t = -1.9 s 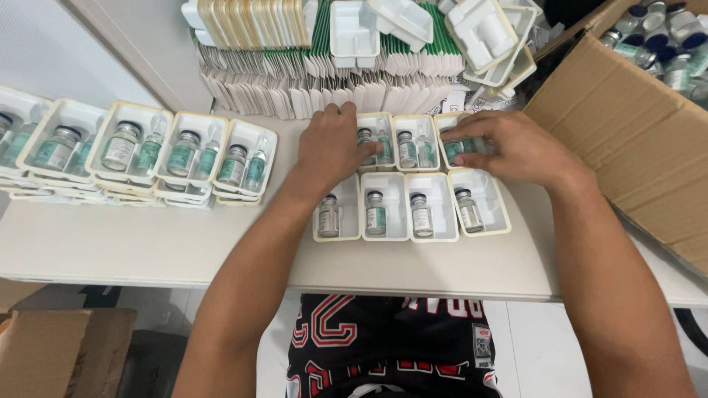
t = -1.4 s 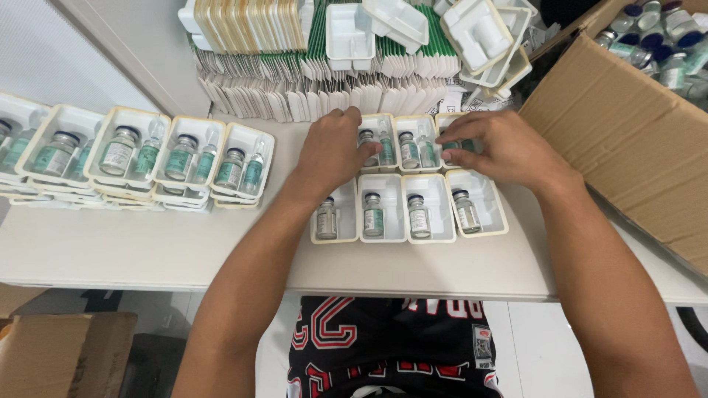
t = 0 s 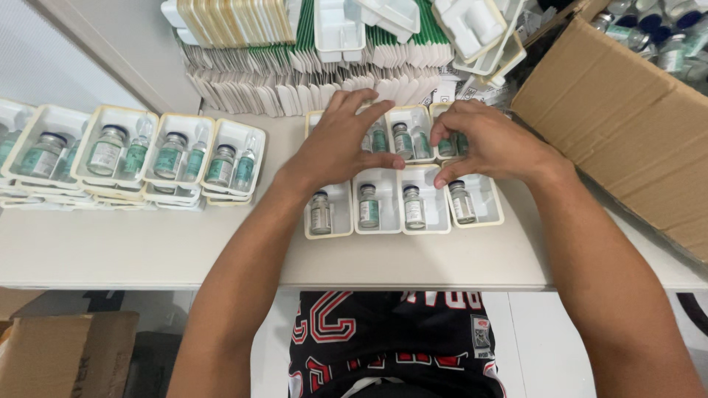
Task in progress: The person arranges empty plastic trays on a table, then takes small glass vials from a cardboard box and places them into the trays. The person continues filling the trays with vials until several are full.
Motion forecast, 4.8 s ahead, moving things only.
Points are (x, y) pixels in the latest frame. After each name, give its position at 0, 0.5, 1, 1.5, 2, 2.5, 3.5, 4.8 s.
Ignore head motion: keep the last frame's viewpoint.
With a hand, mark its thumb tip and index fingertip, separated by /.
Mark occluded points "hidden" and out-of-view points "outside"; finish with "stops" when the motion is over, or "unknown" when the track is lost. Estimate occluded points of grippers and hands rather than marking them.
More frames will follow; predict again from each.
left hand: (401, 172)/(389, 106) (467, 110)/(477, 60) outside outside outside outside outside outside
right hand: (439, 189)/(438, 146) (471, 132)/(483, 97) outside outside outside outside outside outside

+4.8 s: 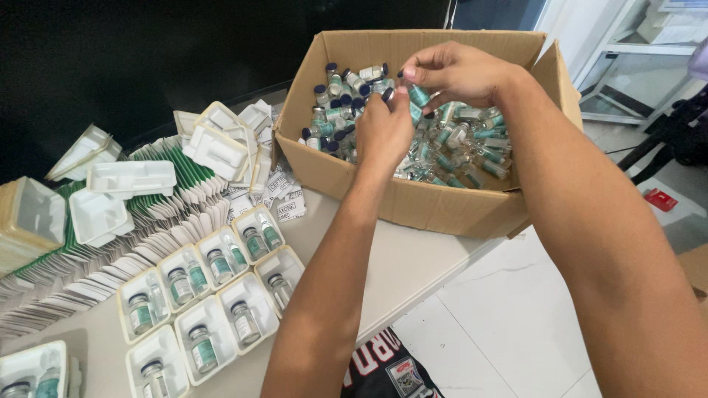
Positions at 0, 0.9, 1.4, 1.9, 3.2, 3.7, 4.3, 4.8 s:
blue-capped glass vial: (416, 92) (423, 74) (414, 81) (409, 100) hidden hidden hidden hidden
left hand: (403, 88)/(391, 104) (400, 95)/(395, 101) (405, 98)/(390, 94) (413, 103)/(397, 101) (417, 177)/(422, 172) (428, 180)/(424, 176) (448, 181)/(440, 172) (447, 180)/(434, 170)
right hand: (407, 74)/(400, 83) (420, 47)/(402, 59) (414, 76)/(396, 66) (417, 91)/(400, 82) (489, 86)/(476, 64) (484, 138)/(471, 108) (481, 128)/(480, 126) (474, 85)/(468, 87)

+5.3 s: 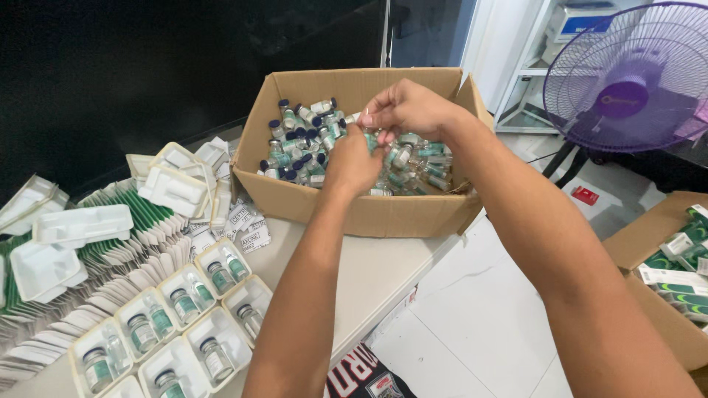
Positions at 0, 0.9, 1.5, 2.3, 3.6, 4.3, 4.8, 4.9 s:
bunch of glass ampoules: (371, 140) (380, 155) (376, 142) (364, 140) (369, 144) (372, 144) (376, 151) (376, 151)
left hand: (389, 144)/(359, 130) (389, 165)/(374, 161) (384, 153)/(372, 155) (380, 148)/(363, 145) (374, 154)/(355, 139) (390, 148)/(360, 134) (388, 166)/(378, 157) (389, 168)/(380, 166)
right hand: (368, 121)/(365, 124) (431, 188)/(427, 176) (411, 160)/(418, 156) (373, 130)/(375, 140) (367, 122)/(361, 136) (364, 128)/(364, 135) (360, 125)/(361, 134) (358, 125)/(361, 138)

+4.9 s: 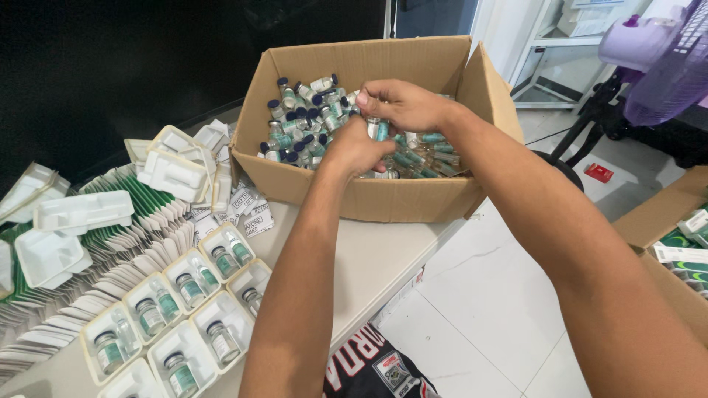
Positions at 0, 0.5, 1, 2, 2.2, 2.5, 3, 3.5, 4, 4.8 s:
bunch of glass ampoules: (378, 128) (382, 129) (385, 127) (383, 128) (378, 127) (371, 114) (285, 134) (145, 302) (134, 325) (140, 340)
teal-labelled glass ampoule: hidden hidden hidden hidden hidden hidden hidden (210, 284) (259, 288) hidden
left hand: (393, 146)/(383, 143) (398, 146)/(380, 140) (412, 141)/(395, 139) (404, 146)/(396, 143) (397, 146)/(388, 141) (394, 131)/(375, 115) (321, 139)/(308, 116) (171, 298)/(172, 294) (165, 316)/(150, 314) (174, 332)/(181, 326)
right hand: (359, 100)/(363, 115) (364, 102)/(369, 111) (363, 100)/(367, 113) (369, 73)/(372, 112) (367, 71)/(368, 108) (377, 56)/(378, 76) (292, 181)/(271, 103) (233, 305)/(172, 249) (285, 313)/(249, 280) (185, 367)/(143, 324)

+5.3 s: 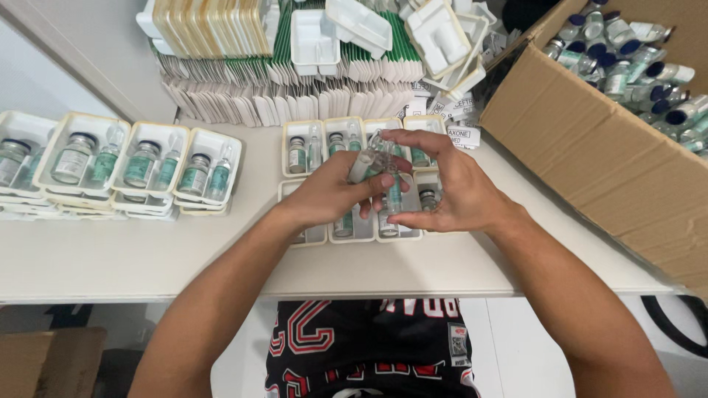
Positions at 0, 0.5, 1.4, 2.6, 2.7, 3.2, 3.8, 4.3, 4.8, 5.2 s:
bunch of glass ampoules: (366, 166) (355, 145) (375, 165) hidden hidden hidden hidden hidden hidden hidden
teal-labelled glass ampoule: (394, 192) (415, 188) (405, 213) stops
teal-labelled glass ampoule: hidden hidden hidden hidden hidden (375, 161) (380, 164) (381, 154) (367, 150) (310, 195)
left hand: (394, 181)/(406, 177) (384, 155)/(394, 154) (404, 175)/(417, 181) (352, 128)/(364, 139) (360, 134)/(373, 138) (368, 147)/(389, 140) (377, 174)/(382, 140) (384, 195)/(378, 99) (375, 188)/(363, 101) (315, 231)/(302, 153)
right hand: (394, 222)/(405, 141) (416, 226)/(428, 123) (379, 221)/(409, 148) (367, 205)/(378, 136) (370, 203)/(388, 131) (367, 204)/(385, 133) (369, 203)/(385, 129) (377, 189)/(394, 103) (372, 197)/(382, 110) (376, 177)/(370, 132)

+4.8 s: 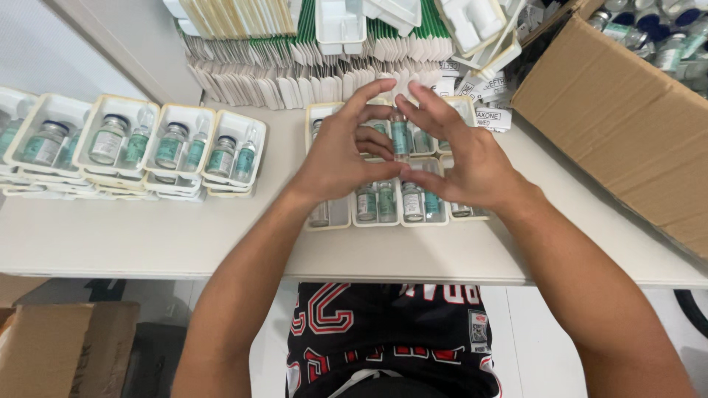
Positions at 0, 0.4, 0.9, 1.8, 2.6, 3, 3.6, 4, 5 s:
teal-labelled glass ampoule: (399, 133) (340, 179) (335, 197) hidden (355, 189) stops
left hand: (406, 172)/(397, 81) (344, 215)/(332, 135) (334, 231)/(329, 158) (592, 127)/(651, 31) outside outside outside outside outside
right hand: (403, 181)/(418, 89) (408, 161)/(405, 113) (413, 153)/(408, 124) (706, 65)/outside outside outside outside outside outside

